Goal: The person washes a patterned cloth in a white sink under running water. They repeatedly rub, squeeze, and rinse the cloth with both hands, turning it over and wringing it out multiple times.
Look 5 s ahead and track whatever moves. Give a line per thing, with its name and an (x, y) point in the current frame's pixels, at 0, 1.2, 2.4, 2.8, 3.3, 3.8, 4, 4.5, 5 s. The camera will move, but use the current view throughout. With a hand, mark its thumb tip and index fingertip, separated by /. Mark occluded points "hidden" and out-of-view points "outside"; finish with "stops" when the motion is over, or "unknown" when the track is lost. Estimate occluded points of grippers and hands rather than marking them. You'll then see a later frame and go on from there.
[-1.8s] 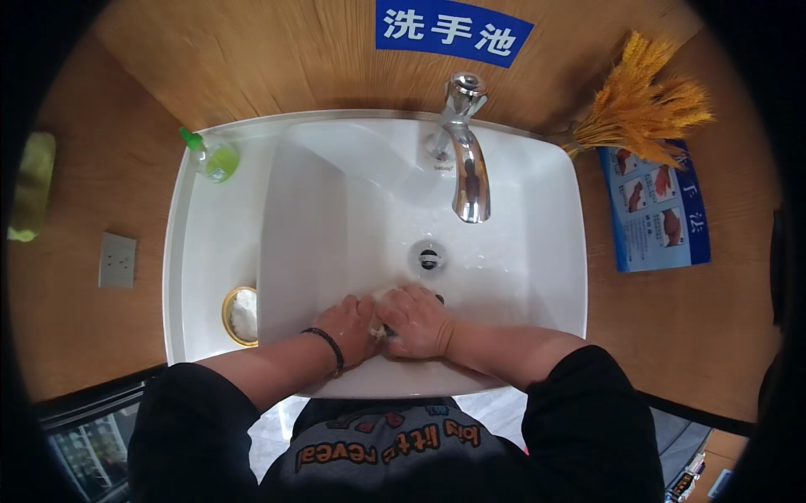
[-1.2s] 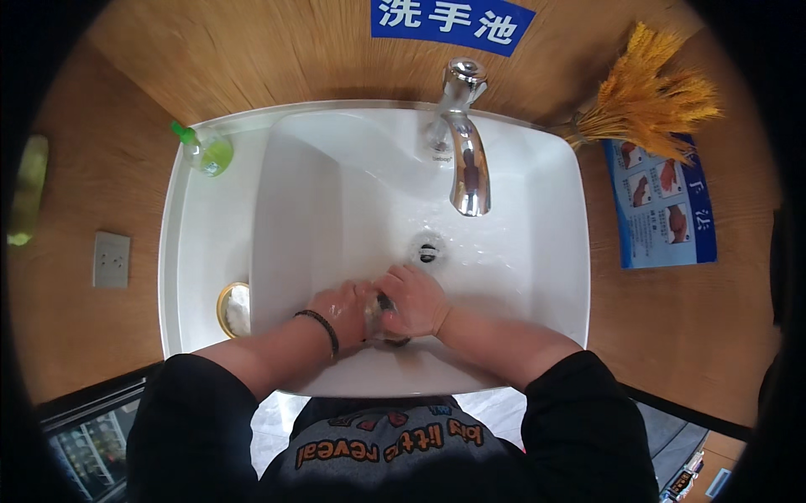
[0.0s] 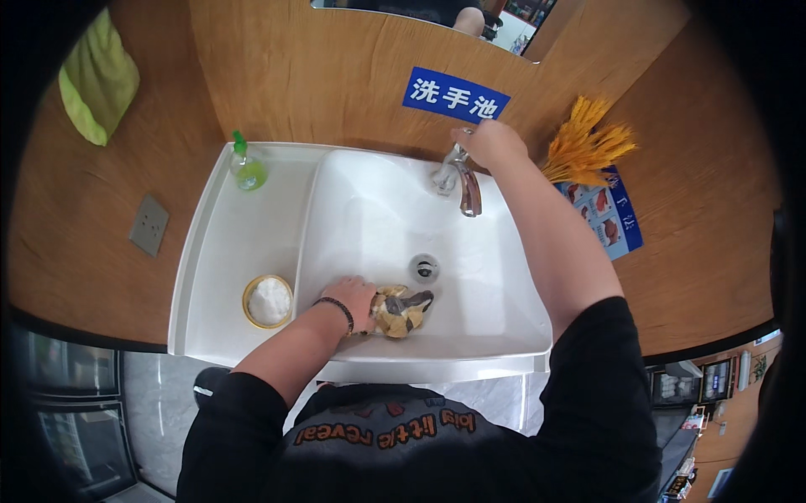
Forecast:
yellow, gray and black patterned cloth: (392, 311) (395, 311) (430, 308) (430, 308) (430, 308) (420, 302) (428, 291) (422, 284) (419, 281)
left hand: (371, 325)/(369, 296) (371, 322)/(369, 296) (435, 288)/(430, 279) (469, 251)/(453, 251) (418, 242)/(409, 251) (396, 307)/(399, 279) (406, 287)/(404, 263) (390, 242)/(375, 235) (384, 293)/(386, 272)
right hand: (461, 136)/(479, 142) (482, 174)/(481, 161) (465, 265)/(456, 270) (481, 284)/(475, 288) (438, 224)/(430, 235) (428, 301)/(425, 284) (441, 284)/(437, 270) (468, 250)/(460, 245) (435, 298)/(434, 281)

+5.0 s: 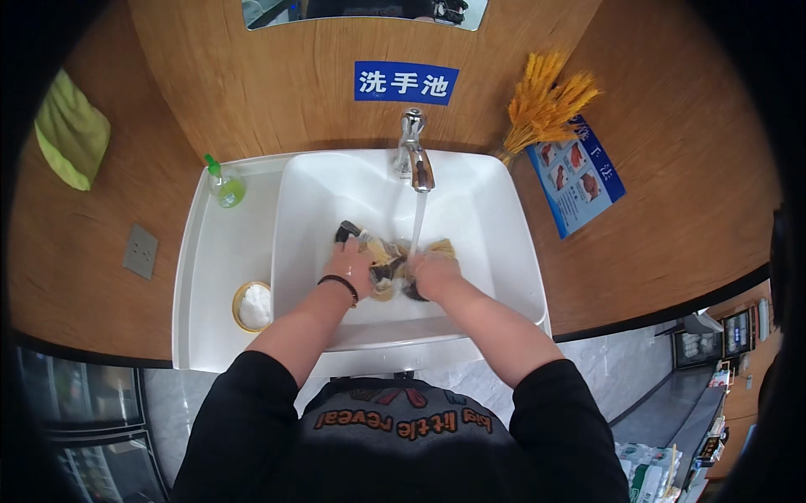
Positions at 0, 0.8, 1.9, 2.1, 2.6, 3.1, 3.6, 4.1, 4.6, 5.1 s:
yellow, gray and black patterned cloth: (393, 267) (383, 260) (433, 275) (433, 275) (433, 275) (433, 275) (433, 275) (433, 275) (419, 284) (406, 273)
left hand: (367, 285)/(367, 264) (324, 224)/(318, 222) (432, 247)/(424, 239) (432, 245)/(428, 237) (407, 248)/(400, 239) (424, 244)/(416, 243) (411, 238)/(405, 238) (400, 241)/(392, 233) (356, 296)/(354, 279) (366, 273)/(352, 253)
right hand: (420, 283)/(418, 266) (415, 274)/(407, 263) (424, 241)/(429, 237) (431, 237)/(431, 228) (410, 245)/(406, 239) (425, 234)/(426, 228) (407, 254)/(408, 252) (420, 245)/(420, 233) (439, 289)/(450, 285) (411, 277)/(411, 261)

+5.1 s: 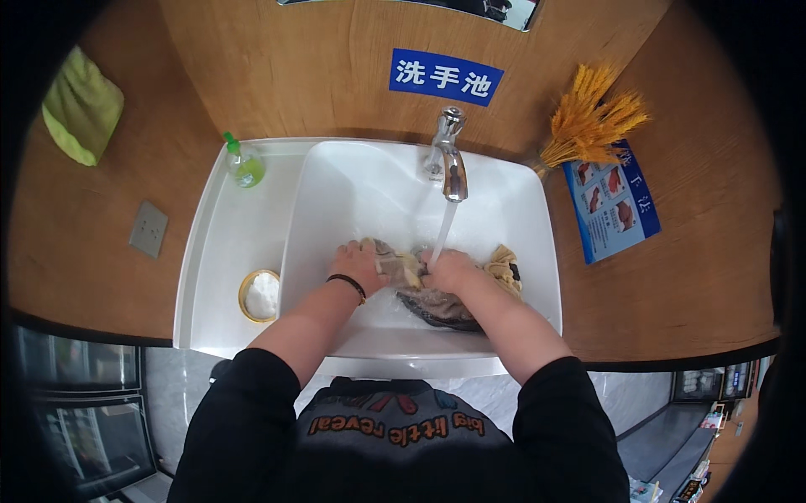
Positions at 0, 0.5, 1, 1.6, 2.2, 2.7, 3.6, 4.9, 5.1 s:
yellow, gray and black patterned cloth: (423, 284) (426, 268) (416, 287) (414, 282) (421, 291) (420, 290) (429, 290) (423, 288) (414, 295)
left hand: (380, 273)/(368, 251) (382, 230)/(374, 226) (384, 290)/(372, 259) (382, 225)/(388, 235) (411, 233)/(424, 244) (408, 230)/(423, 239) (419, 238)/(433, 245) (413, 232)/(425, 240) (399, 228)/(414, 236)
right hand: (426, 283)/(427, 265) (440, 238)/(452, 227) (418, 258)/(417, 248) (409, 249)/(402, 243) (412, 236)/(421, 229) (408, 232)/(412, 223) (422, 230)/(430, 232) (413, 242)/(425, 232) (397, 247)/(407, 232)

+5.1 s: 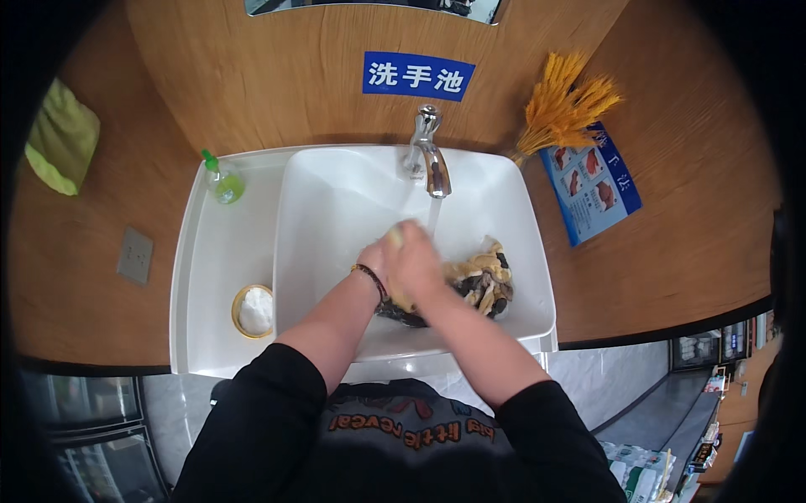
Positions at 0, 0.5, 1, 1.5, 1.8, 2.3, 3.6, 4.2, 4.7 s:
yellow, gray and black patterned cloth: (413, 292) (415, 294) (426, 291) (425, 292) (442, 281) (437, 284) (420, 289) (410, 296) (415, 282)
left hand: (387, 228)/(403, 235) (396, 232)/(409, 237) (411, 229)/(428, 241) (416, 233)/(429, 247) (411, 246)/(405, 248) (400, 235)/(401, 222) (377, 229)/(385, 239) (377, 224)/(385, 226) (367, 224)/(359, 224)
right hand: (388, 247)/(397, 232) (394, 238)/(404, 228) (420, 232)/(428, 228) (423, 232)/(432, 230) (471, 232)/(474, 229) (432, 266)/(440, 245) (412, 253)/(414, 235) (380, 234)/(386, 229) (418, 221)/(427, 226)

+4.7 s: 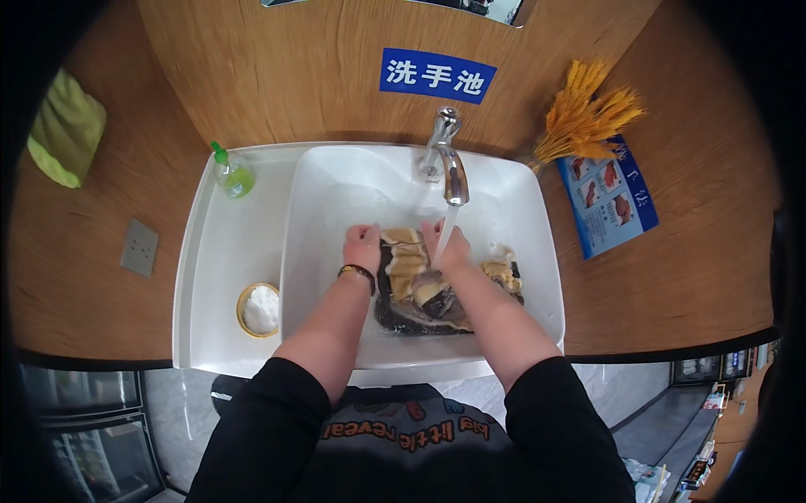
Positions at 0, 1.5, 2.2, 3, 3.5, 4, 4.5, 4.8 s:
yellow, gray and black patterned cloth: (422, 287) (407, 283) (410, 296) (406, 296) (407, 287) (419, 288) (408, 287) (418, 286)
left hand: (375, 226)/(367, 224) (359, 228)/(366, 236) (355, 227)/(371, 238) (361, 248)/(341, 232) (355, 224)/(369, 235) (366, 223)/(380, 233) (370, 250)/(348, 223) (417, 299)/(418, 260)
right hand: (427, 224)/(436, 230) (408, 248)/(408, 236) (329, 272)/(327, 260) (381, 273)/(382, 260) (376, 249)/(374, 227) (357, 247)/(366, 239) (444, 314)/(439, 288) (443, 305)/(436, 289)

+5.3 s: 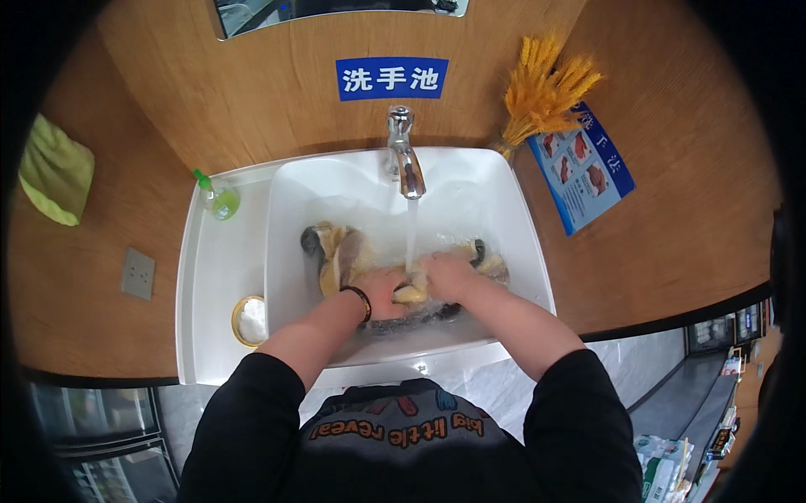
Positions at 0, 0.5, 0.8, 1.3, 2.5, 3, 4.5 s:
yellow, gray and black patterned cloth: (401, 284) (385, 272) (360, 283) (370, 293) (390, 276) (385, 276) (394, 285)
left hand: (397, 305)/(397, 282) (363, 229)/(383, 237) (352, 229)/(372, 239) (371, 238)/(383, 245) (391, 278)/(393, 249) (374, 306)/(390, 283) (389, 334)/(397, 317)
right hand: (433, 281)/(433, 265) (403, 249)/(394, 228) (337, 286)/(332, 265) (368, 229)/(383, 232) (445, 265)/(444, 246) (437, 271)/(432, 247) (418, 254)/(414, 244)

